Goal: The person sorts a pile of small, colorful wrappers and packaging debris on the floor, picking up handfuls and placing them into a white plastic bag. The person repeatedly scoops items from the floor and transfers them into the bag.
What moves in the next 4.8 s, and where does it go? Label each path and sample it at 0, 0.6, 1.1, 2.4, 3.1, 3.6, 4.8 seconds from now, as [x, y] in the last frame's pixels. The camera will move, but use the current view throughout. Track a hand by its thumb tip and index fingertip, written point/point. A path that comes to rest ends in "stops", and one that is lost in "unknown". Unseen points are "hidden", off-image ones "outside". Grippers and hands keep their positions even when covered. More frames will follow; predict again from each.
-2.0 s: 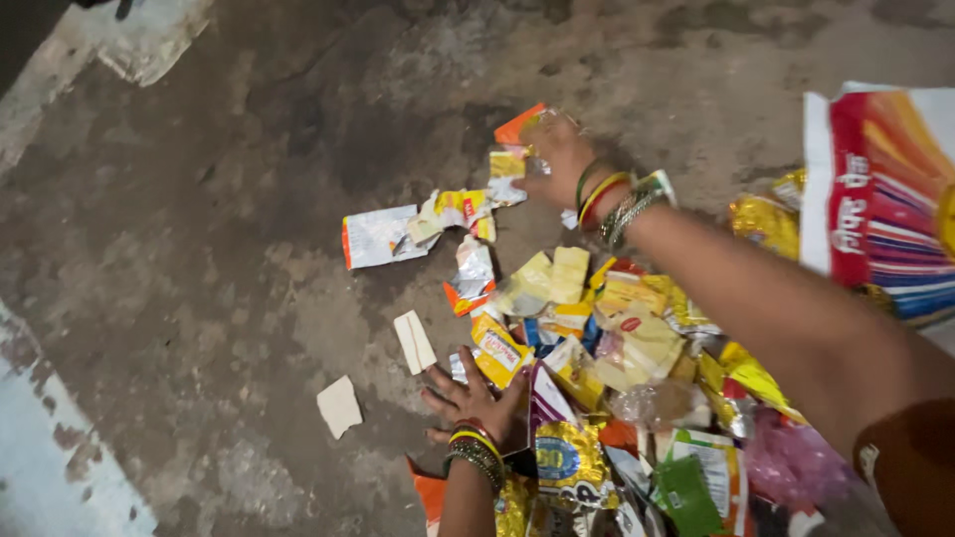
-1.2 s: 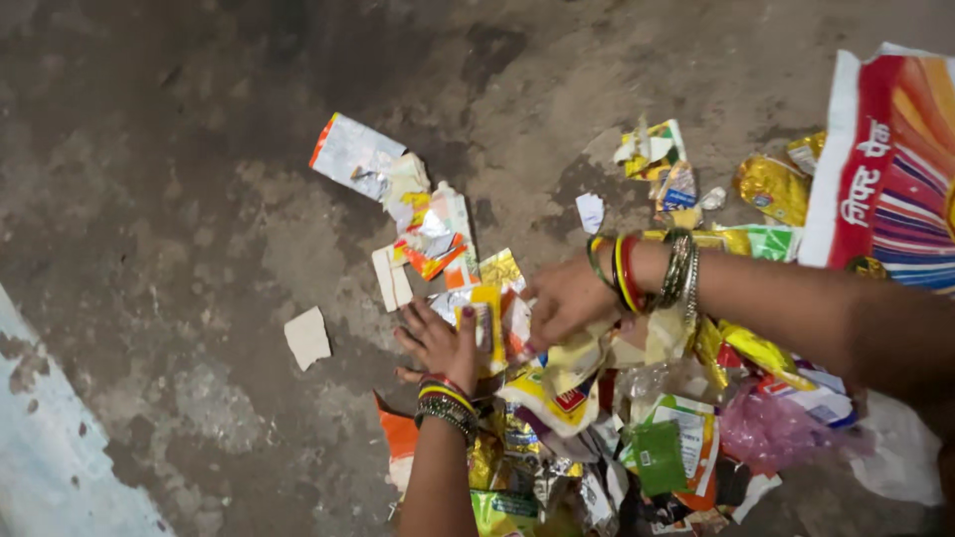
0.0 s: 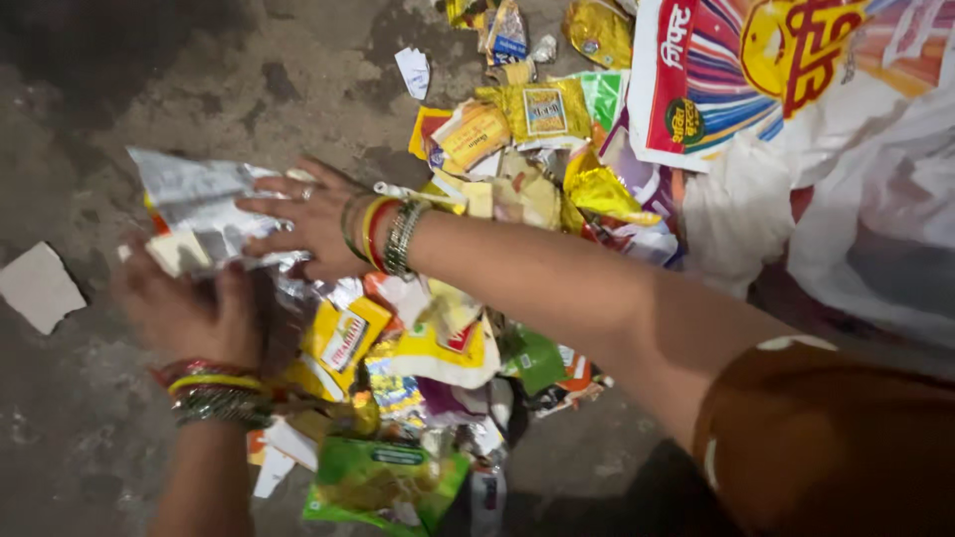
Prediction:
large colorful printed detergent bag: [791, 52] [791, 52] [791, 52] [837, 21] [714, 22] [637, 43] [726, 68]
silver foil wrapper: [209, 201] [292, 251] [369, 215] [386, 339] stops
yellow foil wrapper with white label: hidden hidden [494, 227] [480, 343] [467, 344] [444, 352] [554, 470]
green and white packet: [601, 98] [601, 98] [601, 98] [601, 98] [594, 242] [615, 282] [615, 282]
left hand: [231, 277]/[124, 254] [269, 269]/[220, 241] [381, 252]/[318, 224] [504, 366]/[423, 325] [498, 372]/[411, 328] [462, 375]/[399, 347] outside/[546, 501]
right hand: [297, 282]/[255, 253] [347, 325]/[322, 305] [481, 109]/[473, 54] [627, 195]/[593, 146] [532, 195]/[512, 154] [617, 216]/[603, 203] [553, 491]/[536, 428]

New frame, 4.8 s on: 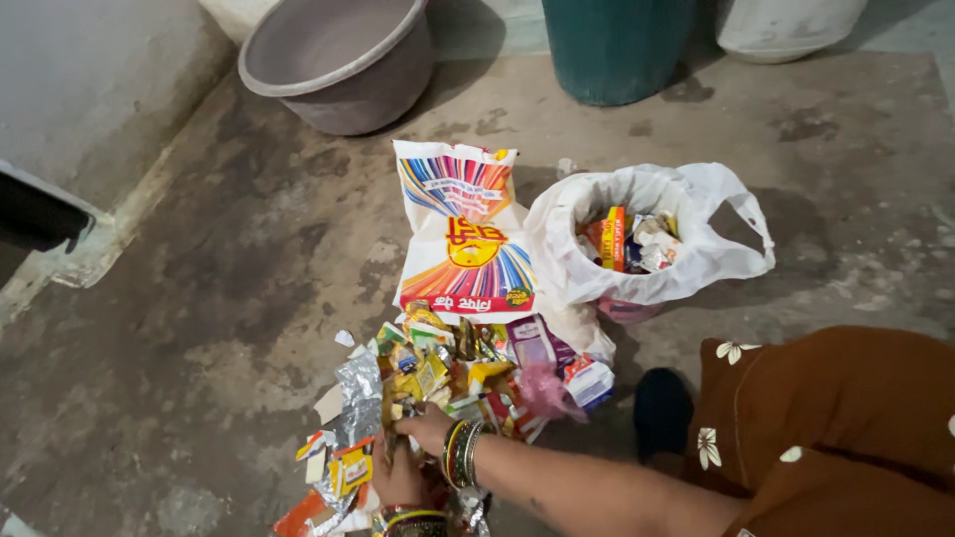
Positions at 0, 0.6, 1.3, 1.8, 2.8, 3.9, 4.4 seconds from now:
yellow foil wrapper with white label: [400, 410] [427, 350] [619, 233] [653, 220] [628, 230] hidden hidden
yellow packet with red logo: [400, 483] [400, 483] [400, 483] [400, 483] [400, 483] [387, 425] [396, 380]
left hand: [401, 441]/[391, 420] [402, 355]/[430, 330] [597, 244]/[582, 221] [560, 238]/[578, 226] [384, 403]/[400, 383] [383, 455]/[368, 453] [374, 419]/[354, 436]
right hand: [396, 417]/[415, 410] [451, 347]/[448, 333] [636, 245]/[637, 233] [611, 232]/[634, 209] [410, 380]/[411, 376] [415, 442]/[409, 423] [406, 393]/[406, 384]

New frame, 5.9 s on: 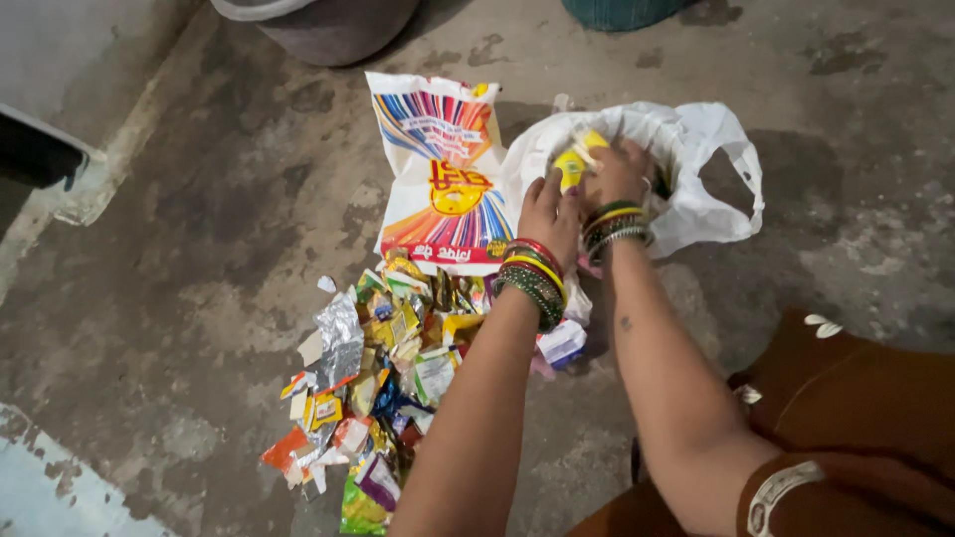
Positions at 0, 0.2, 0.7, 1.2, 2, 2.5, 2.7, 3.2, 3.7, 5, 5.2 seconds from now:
yellow packet with red logo: [579, 158] [619, 172] [638, 169] [617, 159] stops
green sunflower packet with white label: [434, 376] [434, 376] [434, 376] [434, 376] [402, 350] [397, 291] [423, 237] [554, 147] [563, 160] [575, 163] [575, 163]
left hand: [569, 193]/[554, 172] [573, 197]/[568, 184] [465, 235]/[466, 231] [371, 317]/[381, 303] [363, 350]/[371, 341] [399, 311]/[376, 293] [416, 258]/[392, 236] [553, 182]/[518, 129] [559, 241]/[539, 183] [388, 282]/[406, 282] [388, 282]/[405, 278]
right hand: [589, 157]/[603, 143] [586, 181]/[608, 165] [555, 168]/[581, 142] [412, 274]/[410, 239] [421, 319]/[404, 317] [407, 257]/[391, 251] [453, 199]/[413, 206] [580, 135]/[561, 133] [588, 148]/[609, 127] [419, 269]/[421, 254] [419, 267]/[414, 263]

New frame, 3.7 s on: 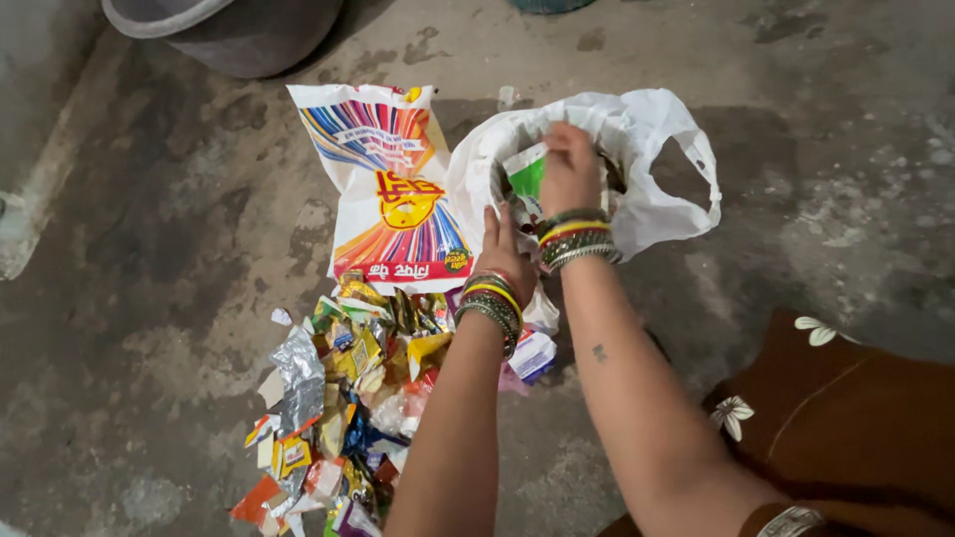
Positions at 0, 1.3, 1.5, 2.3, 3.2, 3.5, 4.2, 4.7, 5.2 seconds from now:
green and white packet: [354, 281] [354, 281] [359, 281] [359, 274] [569, 131] [596, 164] [575, 177] stops
small green wrapper: [435, 417] [435, 417] [435, 417] [435, 417] [435, 417] [435, 417] [435, 417] [435, 417] [420, 405]
left hand: [533, 265]/[503, 203] [356, 323]/[378, 316] [355, 324]/[376, 312] [349, 282]/[311, 271] [514, 175]/[484, 151] [518, 190]/[505, 169] [451, 232]/[447, 212] [296, 309]/[265, 287] [260, 378]/[247, 362]
right hand: [552, 156]/[573, 129] [389, 301]/[390, 283] [388, 298]/[384, 292] [391, 251]/[401, 241] [562, 139]/[620, 118] [529, 166]/[542, 136] [476, 169]/[499, 127] [338, 240]/[336, 185] [283, 321]/[298, 278]

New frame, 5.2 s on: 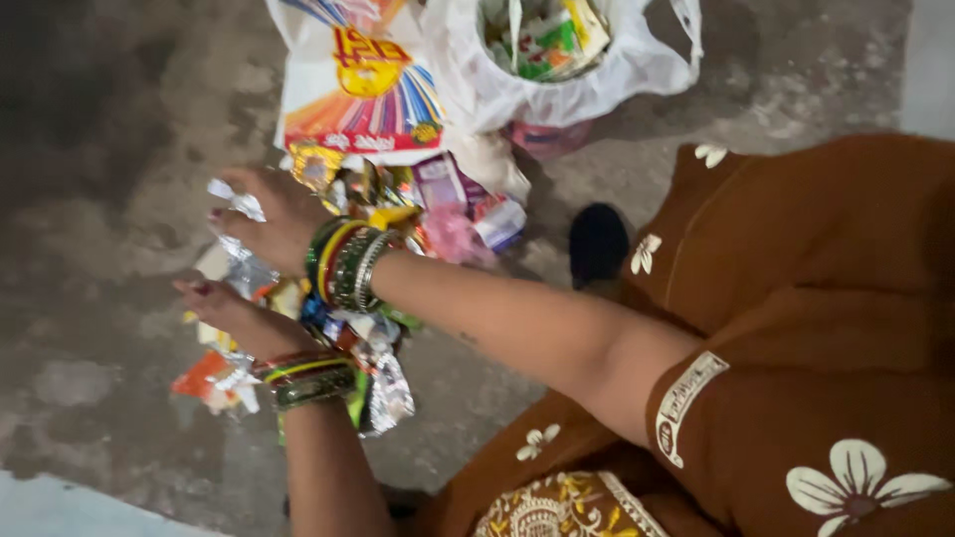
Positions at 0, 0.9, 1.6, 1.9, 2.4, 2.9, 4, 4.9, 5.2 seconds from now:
green and white packet: [546, 42] [546, 42] [546, 42] [546, 42] [546, 42] [546, 42] [485, 7] [506, 22] [506, 22]
small green wrapper: [378, 311] [345, 300] [351, 307] [319, 279] [364, 133] [457, 20] hidden hidden hidden
left hand: [198, 286]/[179, 275] [274, 340]/[296, 329] [348, 313]/[325, 313] [305, 292]/[289, 286] [363, 167]/[353, 137] [422, 84]/[403, 53] [463, 20]/[463, 6] [345, 146]/[313, 114] [338, 208]/[309, 185]
right hand: [214, 219]/[223, 170] [361, 297]/[361, 282] [378, 302]/[375, 295] [356, 270]/[351, 256] [369, 128]/[350, 137] [467, 9]/[445, 4] [464, 45]/[467, 41] [362, 73]/[347, 35] [357, 144]/[351, 115]

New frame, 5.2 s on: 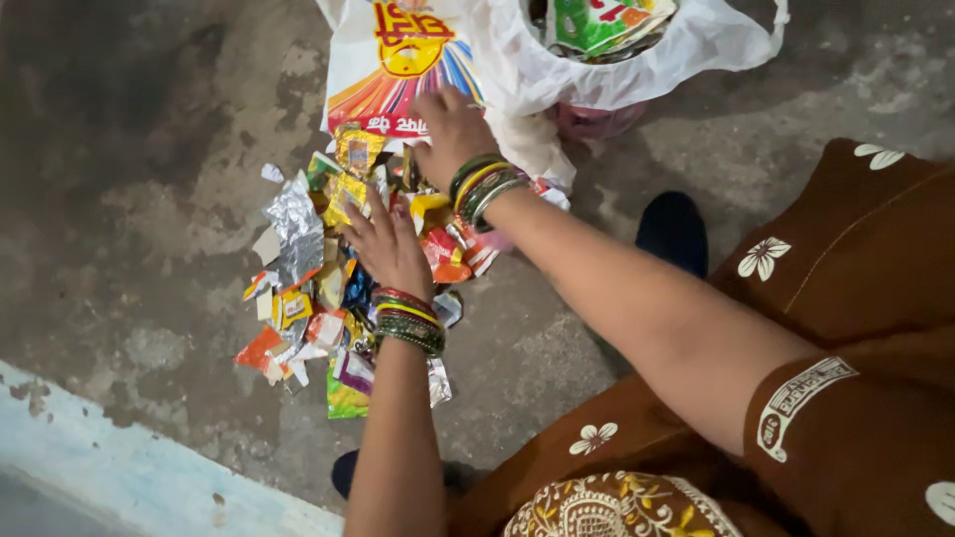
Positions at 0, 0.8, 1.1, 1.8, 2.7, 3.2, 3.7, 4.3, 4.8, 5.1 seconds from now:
blue, white and red wrapper: [549, 194] [509, 230] [453, 186] [557, 26] [547, 6] [532, 10] [519, 60] [534, 25] [538, 64] [535, 37]
crumpled pink plastic bag: [494, 235] [474, 219] [501, 228] stops
left hand: [403, 212]/[375, 188] [469, 225]/[475, 220] [431, 202]/[419, 182] [484, 90]/[472, 79] [501, 71]/[498, 65] [524, 98]/[508, 62] [524, 99]/[487, 31] [495, 98]/[472, 29] [489, 109]/[475, 30] [487, 97]/[473, 31]
right hand: [424, 147]/[419, 118] [497, 218]/[502, 212] [475, 209]/[470, 199] [566, 75]/outside [566, 10]/[582, 4] [534, 43]/[538, 11] [531, 81]/[544, 47] [553, 92]/[550, 63] [549, 137]/[549, 112] [557, 99]/[557, 68]

